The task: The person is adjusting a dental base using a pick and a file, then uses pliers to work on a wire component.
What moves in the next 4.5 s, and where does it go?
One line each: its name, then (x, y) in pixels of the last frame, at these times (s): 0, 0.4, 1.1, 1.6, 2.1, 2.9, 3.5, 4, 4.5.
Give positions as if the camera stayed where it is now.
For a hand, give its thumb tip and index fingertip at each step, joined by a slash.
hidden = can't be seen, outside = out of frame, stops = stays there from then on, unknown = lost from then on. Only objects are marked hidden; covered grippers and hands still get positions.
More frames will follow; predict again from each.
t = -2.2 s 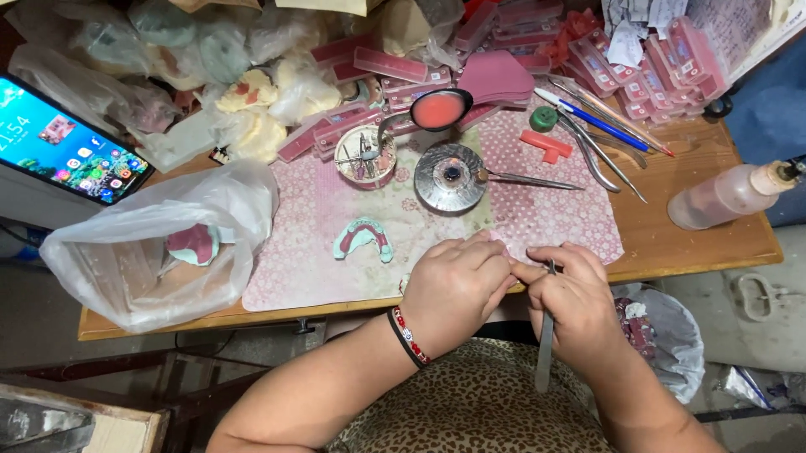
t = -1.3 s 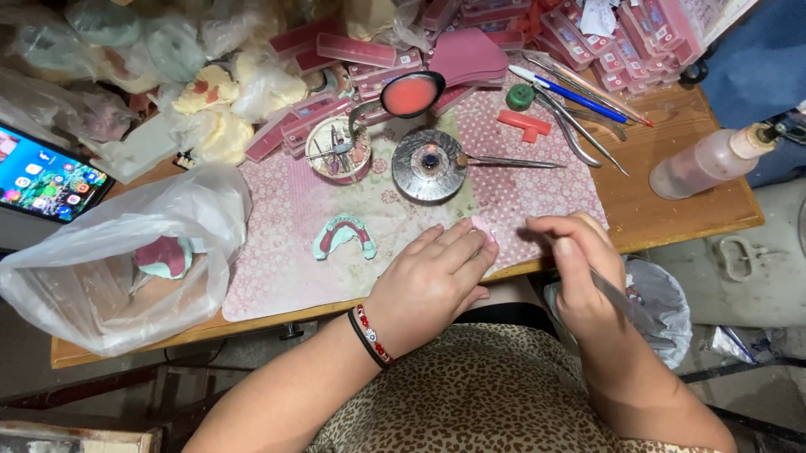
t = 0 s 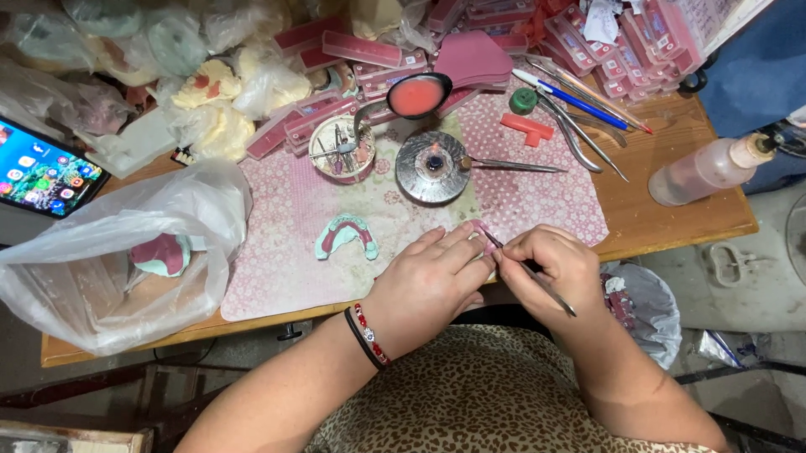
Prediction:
metal scalpel: (529, 273) (534, 282) (544, 298) (602, 289) (591, 201) (572, 212) stops
pink base plate piece: (485, 238) (485, 238) (487, 242) (483, 245) (466, 271) (470, 292) (460, 317) (460, 345) (469, 315)
left hand: (484, 301)/(493, 257) (481, 298)/(492, 260) (485, 297)/(493, 263) (494, 292)/(490, 260) (472, 287)/(465, 296) (474, 341)/(475, 332) (454, 287)/(456, 287) (475, 320)/(472, 310) (464, 287)/(466, 287)
right hand: (501, 251)/(511, 260) (506, 256)/(517, 274) (524, 273)/(530, 296) (566, 277)/(586, 270) (583, 245)/(575, 205) (475, 278)/(472, 274) (469, 302)/(472, 300) (479, 328)/(483, 318) (480, 288)/(478, 288)

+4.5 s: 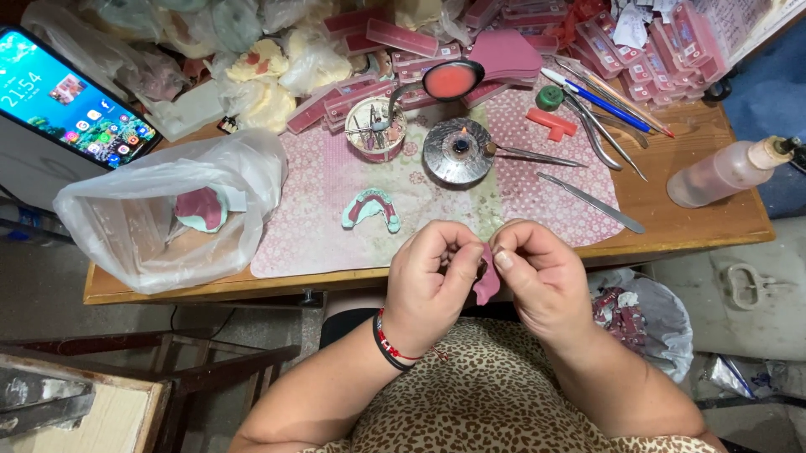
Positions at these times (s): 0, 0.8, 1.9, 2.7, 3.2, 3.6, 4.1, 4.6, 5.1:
pink base plate piece: (486, 278) (485, 254) (498, 274) (545, 271) (748, 300) (683, 273) (549, 262) (482, 257) hidden
left hand: (485, 249)/(486, 250) (483, 256)/(477, 236) (503, 283)/(500, 239) (545, 279)/(548, 235) (685, 320)/(695, 292) (687, 296)/(690, 240) (540, 261)/(542, 259) (469, 253)/(474, 257) (459, 267)/(465, 267)
right hand: (498, 256)/(496, 257) (496, 255)/(494, 256) (494, 290)/(495, 289) (545, 289)/(554, 291) (727, 304)/(749, 311) (708, 287)/(709, 274) (558, 264)/(554, 259) (489, 257)/(487, 265) (474, 264)/(478, 277)

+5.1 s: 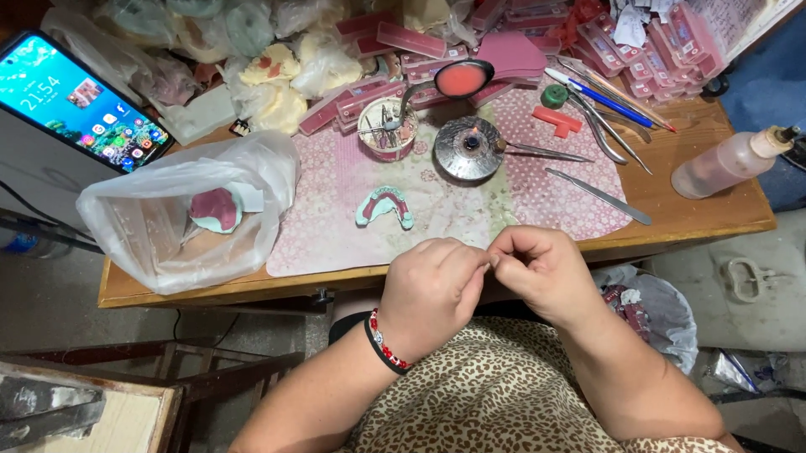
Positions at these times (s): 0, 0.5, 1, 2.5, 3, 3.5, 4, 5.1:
green dental cast with pink base: (384, 203) (384, 203) (384, 203) (384, 203) (384, 203) (384, 203) (384, 203) (460, 214)
short metal wire: hidden hidden hidden hidden hidden hidden (466, 261) (485, 147)
left hand: (479, 262)/(485, 261) (494, 272)/(496, 265) (498, 276)/(488, 270) (470, 266)/(474, 262) (476, 266)/(476, 269) (476, 257)/(484, 246) (465, 270)/(459, 261) (454, 246)/(452, 184)
right hand: (491, 260)/(496, 273) (625, 289)/(626, 306) (613, 278)/(602, 266) (479, 264)/(486, 275) (580, 280)/(582, 289) (673, 277)/(669, 270) (479, 265)/(478, 265) (494, 148)/(499, 149)

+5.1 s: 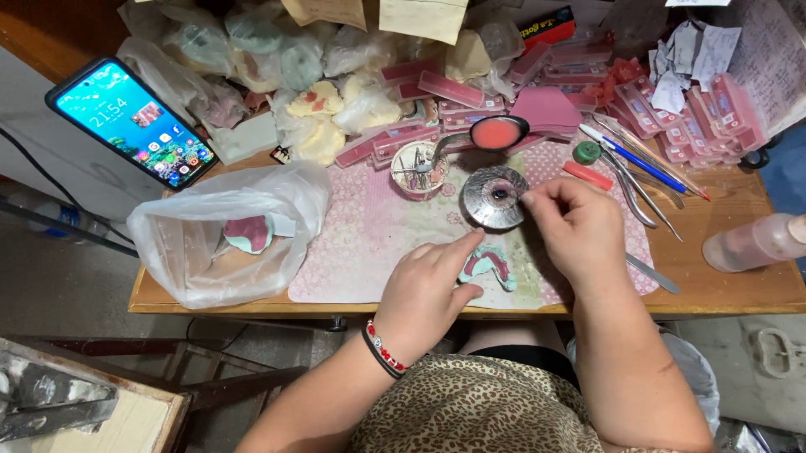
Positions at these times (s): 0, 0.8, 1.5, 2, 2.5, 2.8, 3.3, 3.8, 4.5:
green dental cast with pink base: (486, 263) (500, 265) (500, 265) (495, 259) (498, 261) (497, 263) (496, 263) (505, 266) (509, 274)
short metal wire: (516, 196) (519, 192) (500, 250) (494, 261) (495, 262) (495, 263) (492, 262) (496, 264) (501, 268)
left hand: (477, 292)/(481, 232) (483, 194)/(472, 200) (487, 249)/(481, 259) (482, 265)/(489, 241) (489, 263)/(484, 248) (485, 263)/(485, 248) (486, 268)/(485, 249) (486, 271)/(488, 257) (493, 272)/(494, 258)
right hand: (526, 199)/(530, 200) (538, 194)/(535, 189) (512, 251)/(517, 254) (506, 264)/(514, 273) (506, 265)/(518, 273) (528, 266)/(533, 266) (506, 266)/(513, 271) (504, 275)/(519, 254) (513, 270)/(517, 264)

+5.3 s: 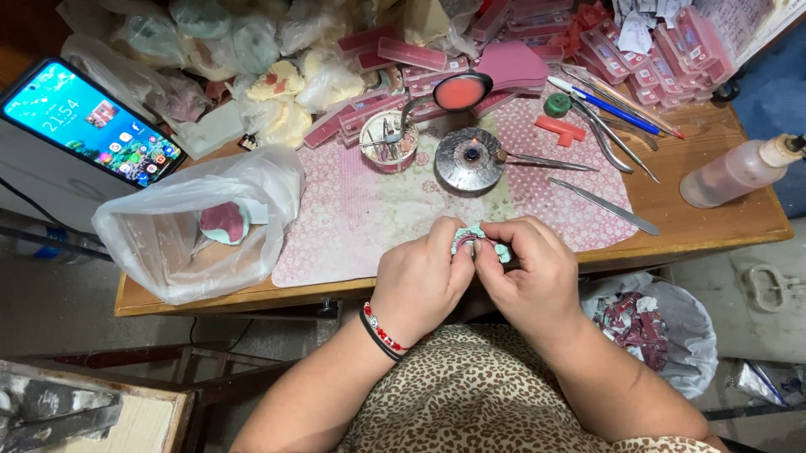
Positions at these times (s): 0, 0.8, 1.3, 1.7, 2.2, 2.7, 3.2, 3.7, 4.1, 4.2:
green dental cast with pink base: (477, 240) (476, 241) (477, 239) (477, 238) (476, 237) (483, 254) (483, 263) (470, 219) (460, 212) (461, 211)
alcohol torch bottle: (739, 172) (739, 172) (739, 172) (739, 172) (739, 172) (739, 172) (739, 172) (736, 178) (577, 227) (525, 249)
left hand: (465, 248)/(459, 233) (464, 251)/(458, 236) (462, 246)/(454, 233) (466, 246)/(458, 232) (460, 244)/(455, 234) (478, 299)/(478, 210) (491, 293)/(492, 221) (484, 253)/(464, 189) (464, 233)/(438, 190) (462, 227)/(439, 190)
right hand: (482, 237)/(483, 233) (480, 242)/(483, 237) (485, 238)/(480, 226) (488, 237)/(483, 228) (478, 236)/(479, 223) (485, 239)/(499, 203) (514, 249)/(536, 197) (701, 182)/(758, 170) (551, 259)/(588, 213) (507, 287)/(536, 222)

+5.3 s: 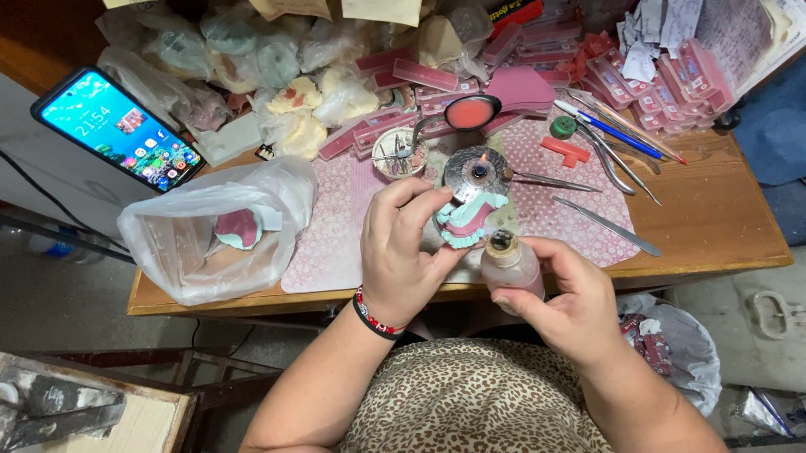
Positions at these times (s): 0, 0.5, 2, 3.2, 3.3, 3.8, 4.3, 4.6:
green dental cast with pink base: (469, 219) (474, 242) (487, 244) (487, 246) (472, 240) (335, 206) (410, 231) (432, 228)
alcohol torch bottle: (510, 267) (693, 205) (725, 193) stops
left hand: (474, 233)/(445, 191) (480, 272)/(461, 214) (471, 249)/(485, 223) (457, 242)/(485, 216) (448, 244)/(472, 215) (315, 214)/(319, 192) (387, 240)/(394, 220) (411, 236)/(415, 213)
right hand: (497, 294)/(514, 244) (660, 217)/(720, 193) (498, 272)/(486, 248) (491, 267)/(489, 247) (487, 264)/(491, 230) (352, 333)/(346, 259) (501, 299)/(539, 238) (647, 319)/(695, 296)

